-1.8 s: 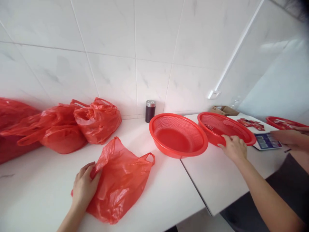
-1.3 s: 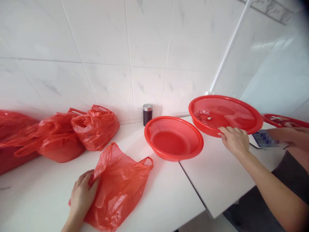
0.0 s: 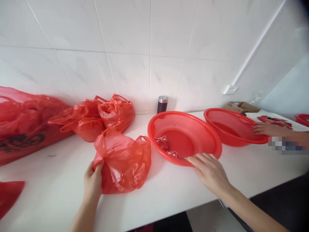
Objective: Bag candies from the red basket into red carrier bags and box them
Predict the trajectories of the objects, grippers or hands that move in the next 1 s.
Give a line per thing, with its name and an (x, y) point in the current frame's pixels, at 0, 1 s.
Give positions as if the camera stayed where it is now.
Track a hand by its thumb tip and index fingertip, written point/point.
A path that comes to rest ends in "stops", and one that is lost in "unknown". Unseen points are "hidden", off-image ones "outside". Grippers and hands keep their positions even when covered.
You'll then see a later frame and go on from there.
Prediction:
red plastic carrier bag: (123, 162) (148, 210)
red plastic basket: (184, 138) (200, 136)
few red wrapped candies: (166, 146) (184, 138)
left hand: (103, 159)/(104, 160) (148, 160)/(146, 159)
right hand: (195, 162)/(188, 160) (145, 200)/(144, 190)

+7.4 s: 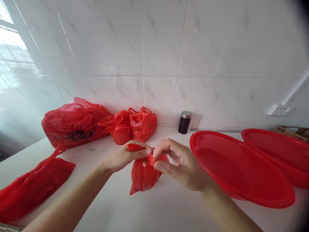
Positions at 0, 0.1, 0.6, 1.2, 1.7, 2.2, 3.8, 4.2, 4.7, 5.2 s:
red plastic carrier bag: (145, 171) (147, 170) (146, 175) (145, 161) (147, 162) (149, 160) (152, 162) (158, 166) (157, 175) (100, 167)
left hand: (152, 152)/(153, 161) (152, 161)/(155, 164) (141, 154)/(151, 150) (138, 155)/(144, 150) (139, 146)/(143, 153) (144, 143)/(145, 147) (149, 157)/(150, 152) (153, 154)/(158, 154) (148, 167)/(149, 182) (77, 168)/(80, 167)
right hand: (157, 155)/(156, 153) (156, 145)/(151, 143) (149, 154)/(141, 150) (164, 150)/(159, 135) (159, 150)/(164, 141) (157, 148)/(156, 151) (166, 149)/(167, 147) (167, 145)/(169, 146) (168, 146)/(167, 143) (164, 147)/(164, 145)

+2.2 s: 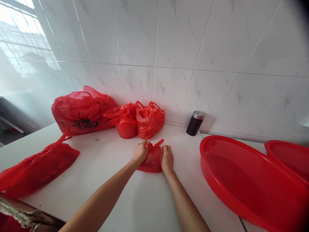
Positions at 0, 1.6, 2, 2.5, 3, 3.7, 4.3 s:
red plastic carrier bag: (152, 159) (155, 162) (162, 167) (159, 177) (101, 161) (76, 169) (47, 170)
left hand: (149, 141)/(149, 145) (152, 156)/(154, 150) (158, 154)/(162, 154) (151, 168)/(150, 185) (76, 159)/(81, 157) (71, 145)/(68, 142) (44, 161)/(39, 156)
right hand: (162, 148)/(161, 150) (172, 150)/(173, 148) (174, 146)/(175, 147) (174, 147)/(174, 144) (170, 148)/(170, 145) (167, 150)/(166, 148) (166, 151)/(165, 149)

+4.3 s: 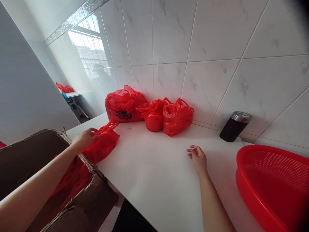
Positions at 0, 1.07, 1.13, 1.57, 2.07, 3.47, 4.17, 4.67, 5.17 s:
red bag stuffed with bags: (178, 117) (178, 117) (178, 117) (178, 117) (178, 117) (174, 134) (185, 130) (188, 131) (191, 133)
red plastic carrier bag: hidden hidden hidden hidden hidden hidden (222, 149) (201, 188) (201, 188)
crumpled red plastic bag: hidden hidden hidden hidden hidden hidden (222, 124) (236, 139) (239, 153)
left hand: (101, 135)/(98, 132) (182, 157)/(182, 159) (181, 157)/(181, 158) (178, 159)/(178, 159) (177, 159)/(179, 160) (170, 146)/(164, 136) (175, 139)/(169, 130) (177, 137)/(176, 131) (183, 141)/(179, 140)
right hand: (191, 150)/(190, 147) outside outside outside outside unknown

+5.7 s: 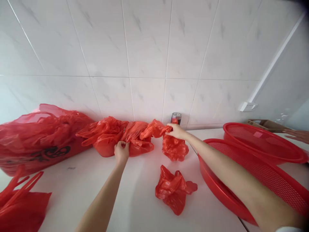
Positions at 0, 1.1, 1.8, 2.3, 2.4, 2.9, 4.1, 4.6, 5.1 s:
red plastic carrier bag: (174, 189) (154, 207) (151, 206) (147, 196) (148, 198) (165, 179) (155, 182) (176, 214) outside
small crumpled red plastic bag: (155, 130) (157, 140) stops
handful of red candy packets: (244, 190) (244, 190) (244, 190) (244, 190) (244, 190) (244, 190) (244, 190) (244, 190) (232, 180)
left hand: (129, 142)/(127, 144) (142, 180)/(152, 182) unknown
right hand: (166, 134)/(164, 131) (171, 211)/(164, 192) (153, 218)/(151, 199) (177, 187)/(180, 191) (185, 180)/(188, 182) (189, 188)/(184, 196) (195, 192)/(188, 164) unknown

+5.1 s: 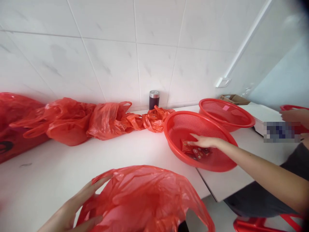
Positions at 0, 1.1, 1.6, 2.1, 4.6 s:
red plastic carrier bag: (145, 201) (153, 187) (145, 185) (145, 184) (137, 184)
handful of red candy packets: (196, 150) (157, 164) (145, 184) (144, 184) hidden
left hand: (104, 209)/(107, 176) (131, 191)/(125, 158) (117, 195)/(119, 169) (104, 187)/(95, 166) unknown
right hand: (188, 141)/(191, 132) (164, 177)/(154, 167) (180, 143)/(177, 136) (178, 138)/(178, 137) (142, 161)/(133, 149)

